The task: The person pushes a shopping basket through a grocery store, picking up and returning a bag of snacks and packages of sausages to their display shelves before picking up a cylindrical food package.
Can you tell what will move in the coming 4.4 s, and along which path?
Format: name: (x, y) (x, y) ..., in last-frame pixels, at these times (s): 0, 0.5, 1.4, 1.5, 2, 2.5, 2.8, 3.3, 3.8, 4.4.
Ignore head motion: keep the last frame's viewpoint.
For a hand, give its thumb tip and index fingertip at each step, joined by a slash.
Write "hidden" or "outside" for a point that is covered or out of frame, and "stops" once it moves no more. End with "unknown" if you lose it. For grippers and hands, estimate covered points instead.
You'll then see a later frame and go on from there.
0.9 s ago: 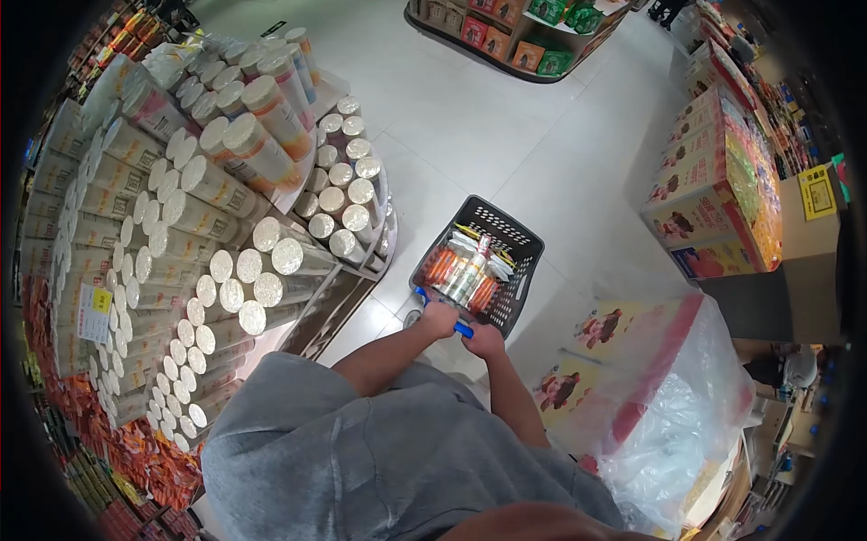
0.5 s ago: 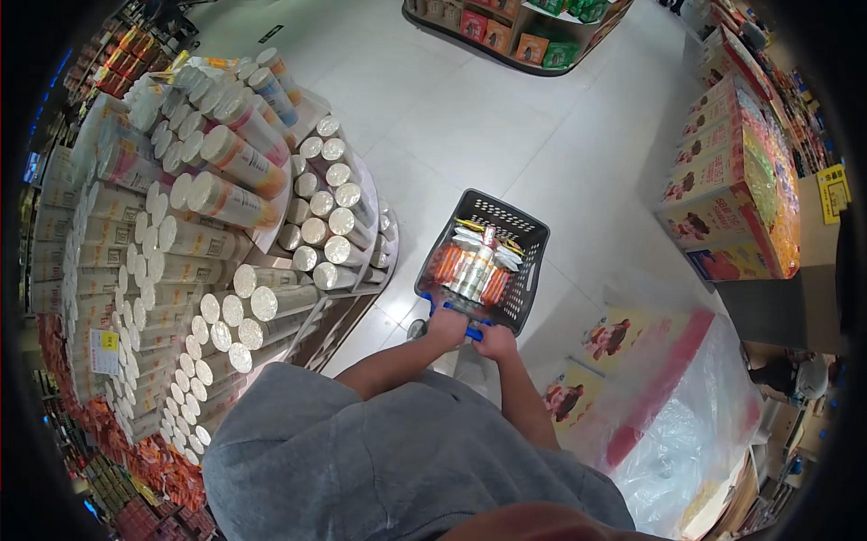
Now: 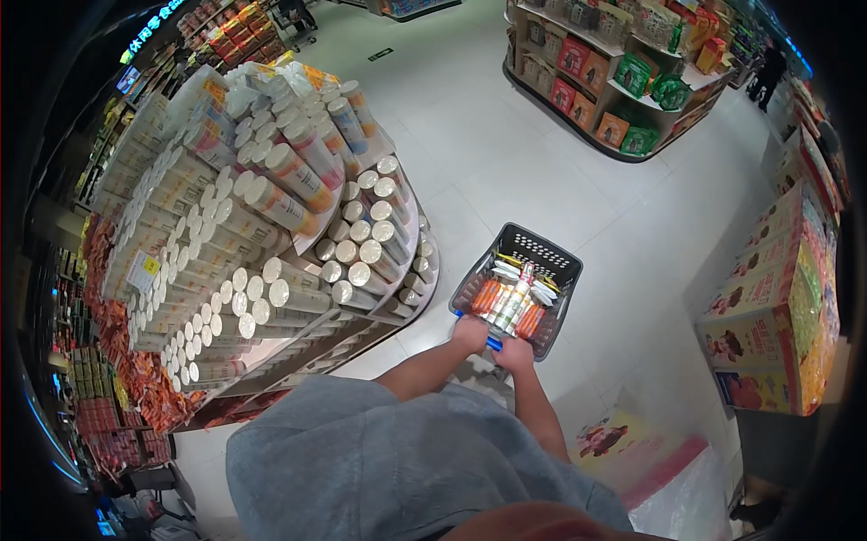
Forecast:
black wheeled shopping basket with blue handle: (518, 289) (531, 260) (518, 178) (516, 173) (513, 144) (504, 118) (487, 108) (463, 100) (452, 91) (441, 74)
left hand: (480, 340)/(478, 337) (501, 316)/(499, 313) (536, 244)/(534, 245) (538, 238)/(535, 242) (536, 207)/(533, 209) (533, 178)/(527, 179) (525, 158)/(519, 159) (505, 136)/(503, 140) (494, 125)/(490, 128) (466, 110)/(458, 110)
right hand: (495, 353)/(503, 347) (522, 320)/(527, 318) (552, 249)/(554, 248) (553, 240)/(555, 239) (550, 205)/(551, 204) (542, 174)/(543, 174) (535, 158)/(536, 158) (515, 133)/(516, 134) (502, 124)/(504, 123) (472, 99)/(472, 100)

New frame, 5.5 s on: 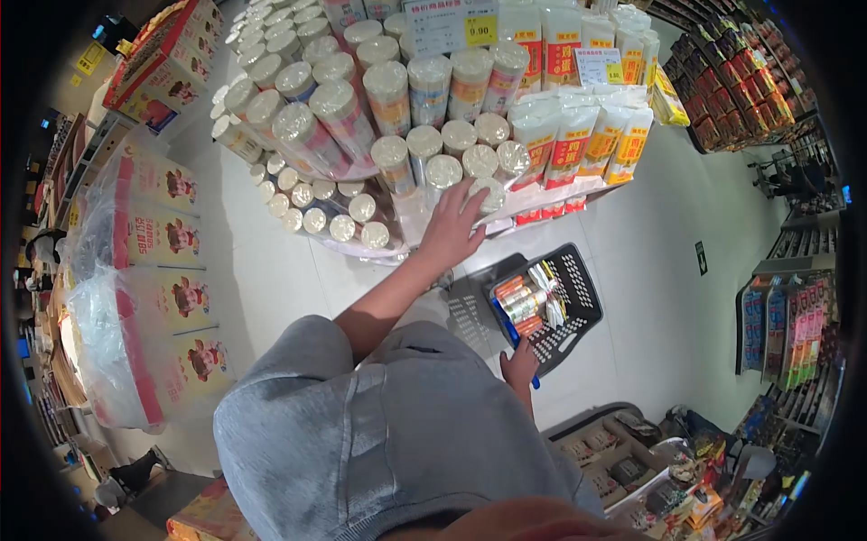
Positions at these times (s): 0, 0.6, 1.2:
black wheeled shopping basket with blue handle: (545, 306) (545, 282) (542, 241)
cylindrical noodle package: (485, 197) (489, 207) (491, 226)
right hand: (502, 357)/(526, 334) (521, 328)/(526, 324) (477, 246)/(501, 203)

